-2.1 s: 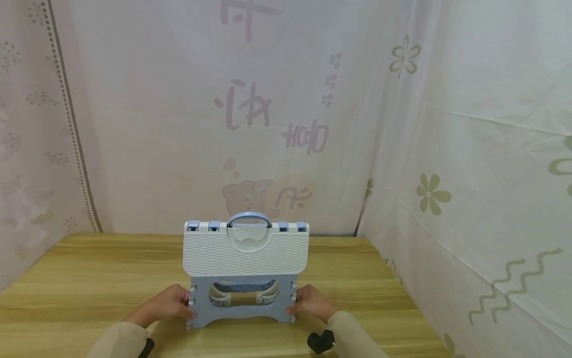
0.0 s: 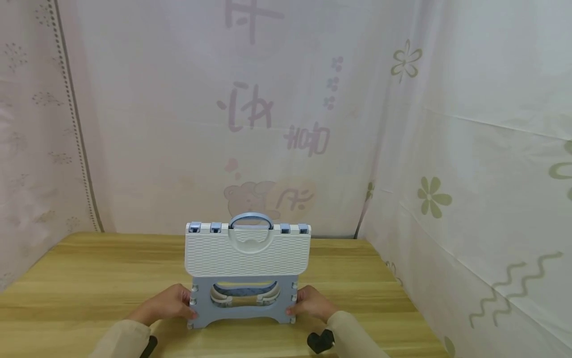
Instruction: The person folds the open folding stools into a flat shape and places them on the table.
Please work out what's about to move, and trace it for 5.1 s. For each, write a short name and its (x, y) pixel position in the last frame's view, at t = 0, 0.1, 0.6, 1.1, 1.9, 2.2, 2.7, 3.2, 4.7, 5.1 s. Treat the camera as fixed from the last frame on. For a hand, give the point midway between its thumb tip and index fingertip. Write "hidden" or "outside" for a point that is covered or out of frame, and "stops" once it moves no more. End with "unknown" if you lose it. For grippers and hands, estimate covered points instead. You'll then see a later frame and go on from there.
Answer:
right hand: (297, 311) (296, 310) (297, 310) (297, 310) (298, 310) (305, 299) (299, 303) stops

